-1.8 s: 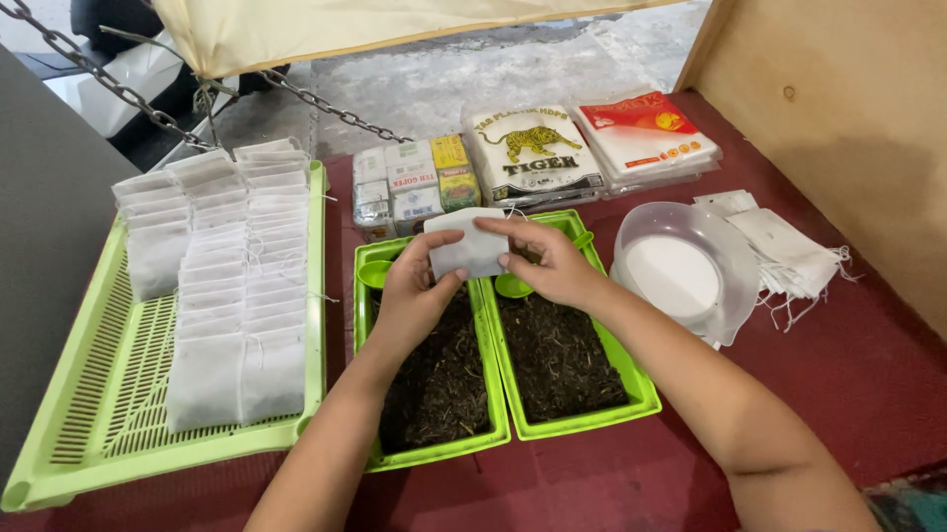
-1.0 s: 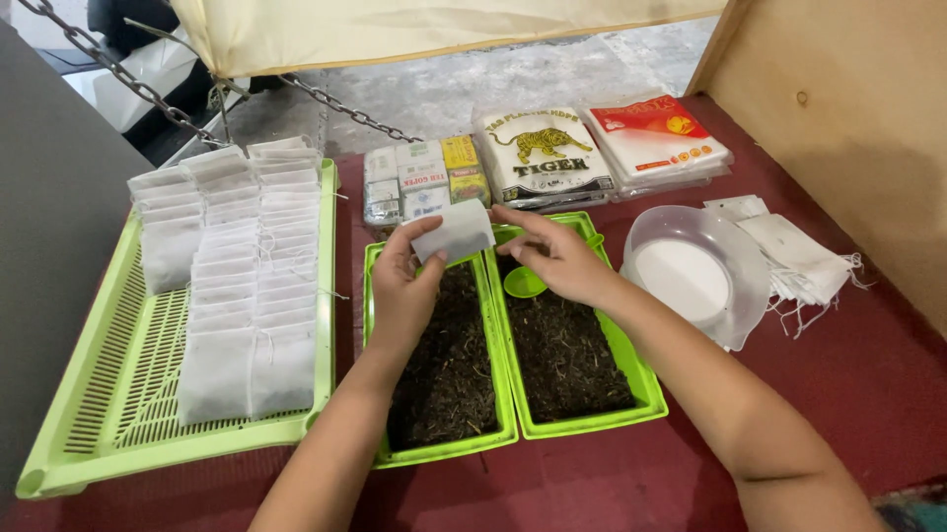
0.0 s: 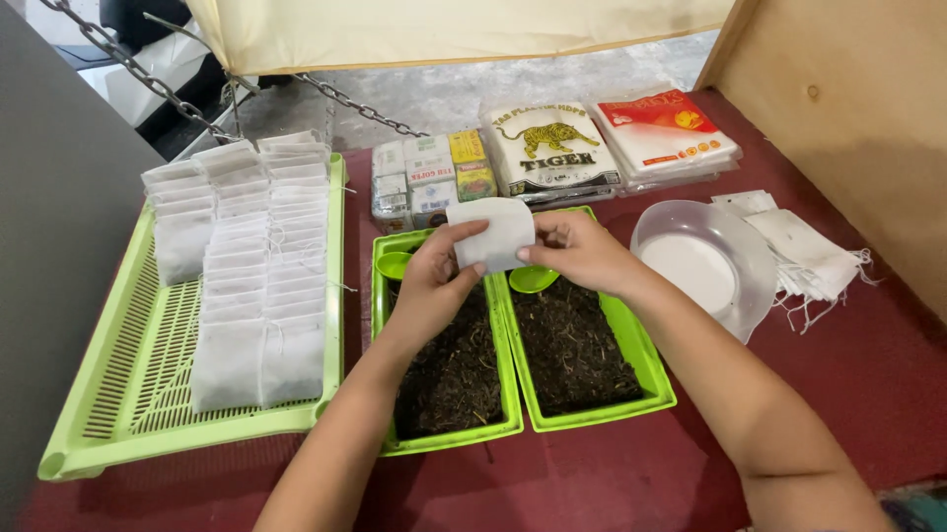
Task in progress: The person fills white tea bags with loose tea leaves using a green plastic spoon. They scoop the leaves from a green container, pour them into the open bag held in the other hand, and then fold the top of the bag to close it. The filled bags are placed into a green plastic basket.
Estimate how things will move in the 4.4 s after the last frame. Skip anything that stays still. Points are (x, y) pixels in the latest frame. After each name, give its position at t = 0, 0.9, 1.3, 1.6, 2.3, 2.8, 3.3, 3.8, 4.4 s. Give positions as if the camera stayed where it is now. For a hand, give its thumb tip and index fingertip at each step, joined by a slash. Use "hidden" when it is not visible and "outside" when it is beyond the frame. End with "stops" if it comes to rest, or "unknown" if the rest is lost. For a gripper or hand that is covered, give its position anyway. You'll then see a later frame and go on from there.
filled white tea bag: (491, 235) (496, 239) (409, 259) (310, 291) (279, 366) (286, 368) (261, 374) (287, 366) (295, 366)
left hand: (482, 267)/(488, 221) (475, 287)/(487, 224) (391, 300)/(401, 240) (294, 329)/(301, 269) (257, 393)/(272, 361) (256, 397)/(273, 367) (218, 411)/(241, 366) (263, 407)/(262, 387) (274, 405)/(266, 396)
right hand: (514, 255)/(504, 240) (539, 225)/(550, 157) (435, 279)/(430, 207) (345, 292)/(336, 248) (311, 334)/(316, 335) (311, 332)/(318, 335) (280, 339)/(289, 345) (312, 327)/(321, 324) (307, 361)/(322, 348)

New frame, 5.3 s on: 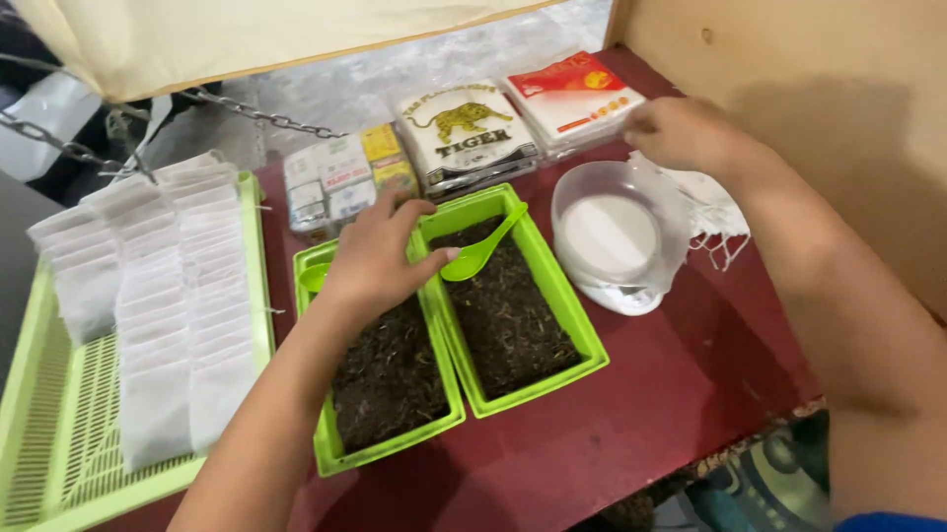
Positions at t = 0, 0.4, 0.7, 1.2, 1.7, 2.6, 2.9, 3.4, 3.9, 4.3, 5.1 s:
white drawstring tea bag: hidden hidden (689, 177) (695, 180) (704, 176) (631, 143) (484, 187) (420, 272) (416, 302) (423, 293) (400, 282)
left hand: (454, 254)/(431, 210) (600, 236)/(591, 197) (609, 237)/(601, 204) (660, 207)/(663, 181) (680, 168)/(681, 165) (610, 157)/(608, 143) (480, 198)/(473, 192) (393, 273)/(397, 252) (386, 289)/(397, 275) (405, 303)/(405, 286) (406, 299)/(414, 212)
right hand: (633, 134)/(635, 149) (694, 201)/(685, 185) (696, 193)/(692, 189) (698, 186)/(689, 190) (704, 180)/(703, 171) (653, 141)/(647, 115) (511, 162)/(502, 148) (420, 250)/(428, 245) (428, 274)/(438, 271) (443, 283)/(432, 287) (437, 262)/(436, 274)

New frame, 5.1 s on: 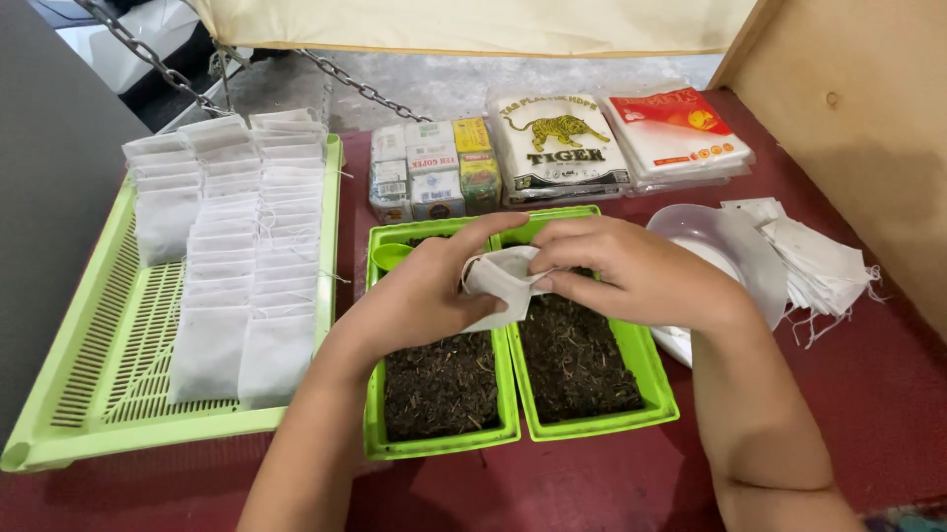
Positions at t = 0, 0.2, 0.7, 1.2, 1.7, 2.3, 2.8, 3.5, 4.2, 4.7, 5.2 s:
white drawstring tea bag: (499, 287) (508, 280) (504, 267) (496, 253) (499, 247) (507, 258) (510, 260) (491, 250) (493, 253) (496, 254) (504, 264)
green plastic spoon: (550, 269) (550, 269) (550, 269) (550, 269) (550, 269) (550, 269) (550, 269) (553, 266) (551, 257) (597, 245) (576, 276)
left hand: (497, 304)/(528, 218) (499, 296)/(532, 245) (513, 303)/(519, 221) (507, 246)/(489, 179) (506, 288)/(501, 183) (517, 288)/(518, 215) (529, 297)/(516, 212) (523, 280)/(506, 232) (530, 277)/(516, 232) (532, 284)/(519, 238) (537, 293)/(530, 246)
right hand: (546, 276)/(540, 288) (545, 276)/(537, 287) (547, 268)/(541, 278) (540, 268)/(533, 271) (519, 258)/(494, 257) (525, 285)/(501, 243) (525, 285)/(510, 239) (593, 253)/(581, 240) (568, 244)/(557, 234) (612, 228)/(602, 222) (589, 242)/(579, 245)

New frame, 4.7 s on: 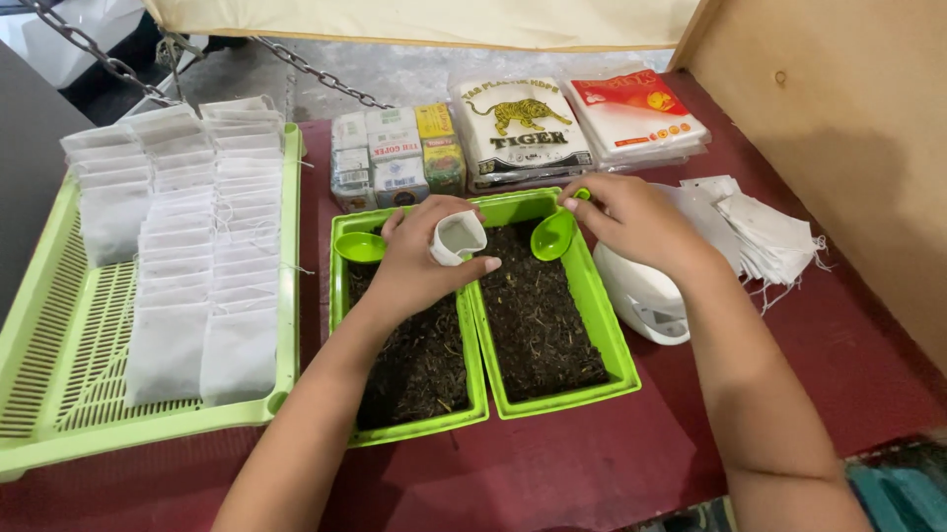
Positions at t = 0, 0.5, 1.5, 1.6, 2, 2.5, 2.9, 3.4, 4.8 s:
white drawstring tea bag: (459, 238) (467, 247) (460, 243) (465, 246) (468, 257) (451, 234) (447, 229) (449, 232) (456, 238)
green plastic spoon: (559, 226) (542, 257) (549, 219) (546, 214) (521, 211) (554, 222) (543, 262) (538, 235) (541, 286)
left hand: (495, 266)/(481, 221) (501, 275)/(492, 229) (481, 273)/(469, 224) (485, 278)/(476, 231) (498, 293)/(486, 236) (486, 261)/(459, 217) (481, 255)/(458, 215) (486, 257)/(460, 214) (480, 270)/(462, 222)
right hand: (572, 208)/(563, 203) (551, 223)/(542, 226) (591, 169)/(575, 176) (595, 165)/(574, 170) (565, 197)/(547, 179) (595, 195)/(580, 182) (555, 240)/(546, 234) (553, 221)/(545, 211) (556, 244)/(542, 248)

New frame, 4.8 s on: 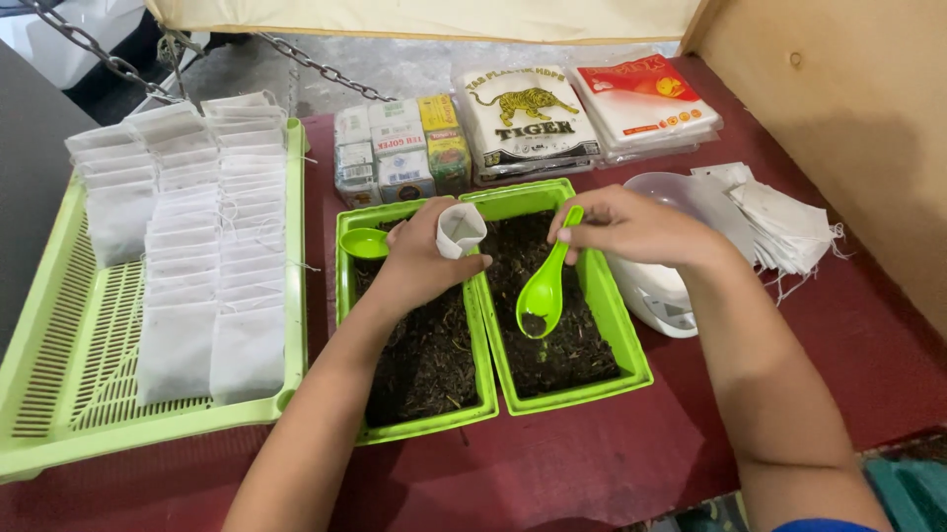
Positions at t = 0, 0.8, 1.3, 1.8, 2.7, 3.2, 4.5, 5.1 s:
white drawstring tea bag: (460, 232) (469, 243) (457, 228) (451, 221) (452, 223) (453, 224) (462, 236) (445, 219)
green plastic spoon: (547, 281) (521, 194) (545, 203) (524, 308) (539, 329) (552, 323) (505, 197) (538, 300)
left hand: (486, 264)/(466, 216) (497, 273)/(482, 221) (485, 254)/(462, 211) (479, 244)/(456, 209) (481, 246)/(457, 208) (483, 250)/(458, 209) (489, 262)/(483, 220) (483, 243)/(456, 204)
right hand: (563, 237)/(548, 241) (554, 201)/(549, 175) (589, 185)/(588, 170) (534, 286)/(519, 276) (538, 307)/(531, 313) (549, 299)/(539, 301) (547, 214)/(532, 200) (548, 272)/(526, 254)

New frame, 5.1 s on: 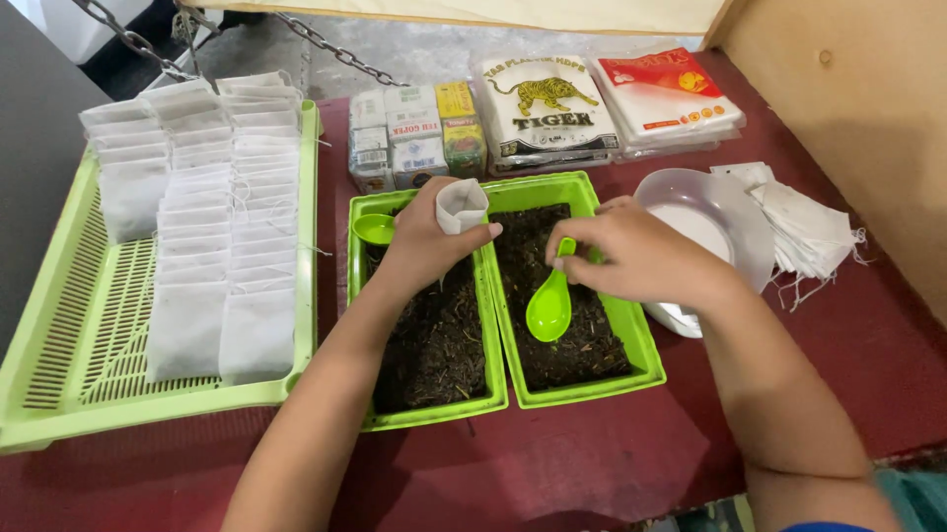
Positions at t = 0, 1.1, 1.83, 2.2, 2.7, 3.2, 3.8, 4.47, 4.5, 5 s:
white drawstring tea bag: (460, 207) (462, 210) (462, 209) (459, 207) (458, 208) (460, 208) (462, 215) (489, 249) (489, 248) (469, 231)
green plastic spoon: (553, 293) (546, 325) (547, 325) (555, 330) (554, 331) (550, 330) (568, 266) (560, 193) (558, 193) (575, 188)
left hand: (498, 233)/(471, 192) (499, 234)/(470, 194) (498, 235)/(470, 194) (496, 233)/(468, 192) (497, 233)/(468, 195) (497, 236)/(468, 193) (495, 239)/(477, 198) (523, 279)/(524, 219) (523, 279)/(523, 215) (512, 265)/(505, 203)
right hand: (565, 264)/(543, 245) (553, 297)/(530, 302) (555, 288)/(530, 278) (548, 299)/(533, 283) (536, 303)/(541, 309) (551, 301)/(530, 294) (590, 215)/(582, 224) (612, 166)/(600, 163) (606, 172)/(594, 166) (650, 183)/(625, 180)

